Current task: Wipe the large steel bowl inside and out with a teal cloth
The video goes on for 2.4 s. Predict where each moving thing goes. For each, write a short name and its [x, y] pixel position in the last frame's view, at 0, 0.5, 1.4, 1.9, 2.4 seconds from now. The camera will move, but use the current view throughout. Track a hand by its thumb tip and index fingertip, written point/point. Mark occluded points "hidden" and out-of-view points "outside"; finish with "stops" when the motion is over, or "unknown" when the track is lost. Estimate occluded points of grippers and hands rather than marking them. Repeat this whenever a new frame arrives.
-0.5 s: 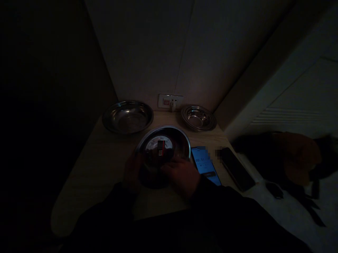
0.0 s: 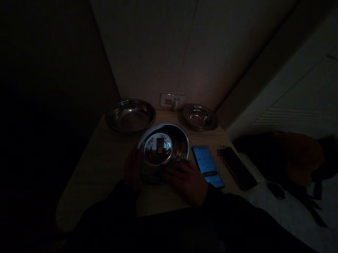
teal cloth: [165, 171] [150, 175] [157, 171] [143, 165] [146, 164]
right hand: [168, 180]/[160, 174] [158, 180]/[151, 173] [163, 181]/[157, 172] [151, 173]/[141, 165] [155, 169]/[147, 167]

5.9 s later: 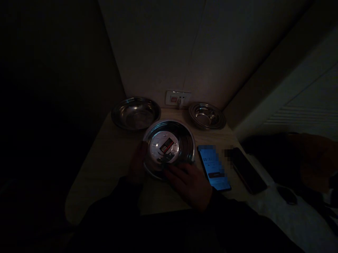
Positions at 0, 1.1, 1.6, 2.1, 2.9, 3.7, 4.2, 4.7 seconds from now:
large steel bowl with label: [168, 150] [169, 152] [169, 153] [170, 153] [170, 153] [172, 155] stops
teal cloth: [164, 170] [155, 164] [152, 164] [151, 165] [169, 168] [156, 163] [168, 160] [160, 163]
left hand: [144, 140]/[154, 139] [149, 144]/[155, 147] [151, 144]/[154, 146] unknown
right hand: [172, 180]/[162, 172] [166, 174]/[154, 167] [161, 174]/[152, 162] [154, 178]/[147, 161] [171, 178]/[166, 169] [166, 175]/[157, 167] [172, 174]/[164, 168] [170, 177]/[160, 170]

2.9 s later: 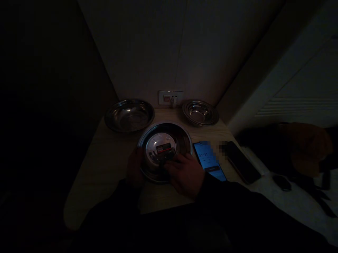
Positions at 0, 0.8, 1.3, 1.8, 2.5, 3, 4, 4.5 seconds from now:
teal cloth: [165, 167] [152, 163] [163, 159] [156, 163] [151, 165] [146, 166] [163, 169] [152, 168]
right hand: [168, 177]/[162, 168] [163, 174]/[153, 167] [169, 173]/[160, 168] [166, 176]/[157, 170] [159, 171]/[151, 163] [155, 173]/[145, 162] [172, 178]/[162, 173] [157, 180]/[148, 165]

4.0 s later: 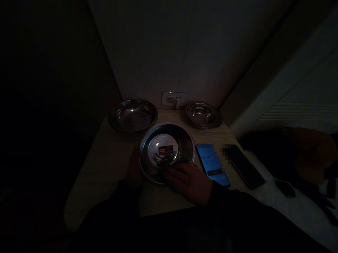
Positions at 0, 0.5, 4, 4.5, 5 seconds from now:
teal cloth: [165, 170] [154, 168] [166, 170] [174, 167] [167, 169]
left hand: [142, 142]/[153, 144] [148, 147]/[157, 145] [142, 144]/[151, 143] [149, 147]/[155, 146] [148, 148]/[151, 146]
right hand: [175, 180]/[164, 173] [159, 181]/[150, 165] [169, 183]/[161, 175] [174, 183]/[169, 172] [169, 184]/[161, 175]

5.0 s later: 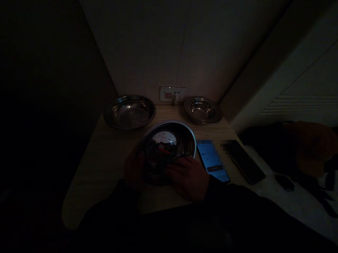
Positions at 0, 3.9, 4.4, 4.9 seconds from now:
teal cloth: [166, 167] [175, 156] [159, 171] [169, 166]
right hand: [168, 182]/[160, 172] [179, 172]/[176, 168] [165, 182]/[155, 174] [170, 184]/[162, 178]

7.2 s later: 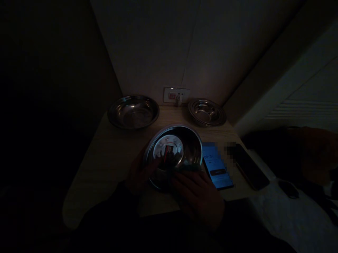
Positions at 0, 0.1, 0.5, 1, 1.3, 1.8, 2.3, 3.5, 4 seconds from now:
large steel bowl with label: [173, 156] [174, 158] [173, 160] [172, 158] [171, 158] [168, 151] [157, 149] hidden hidden
teal cloth: [178, 173] [188, 166] [183, 153] [154, 168] [183, 154] [154, 171] [196, 152] [156, 150] [150, 152]
right hand: [177, 193]/[170, 179] [185, 187]/[179, 174] [184, 162]/[179, 155] [157, 193]/[152, 166] [185, 172]/[175, 162] [163, 177]/[154, 160] [211, 140]/[197, 135] [162, 157]/[150, 151] [156, 161]/[145, 148]

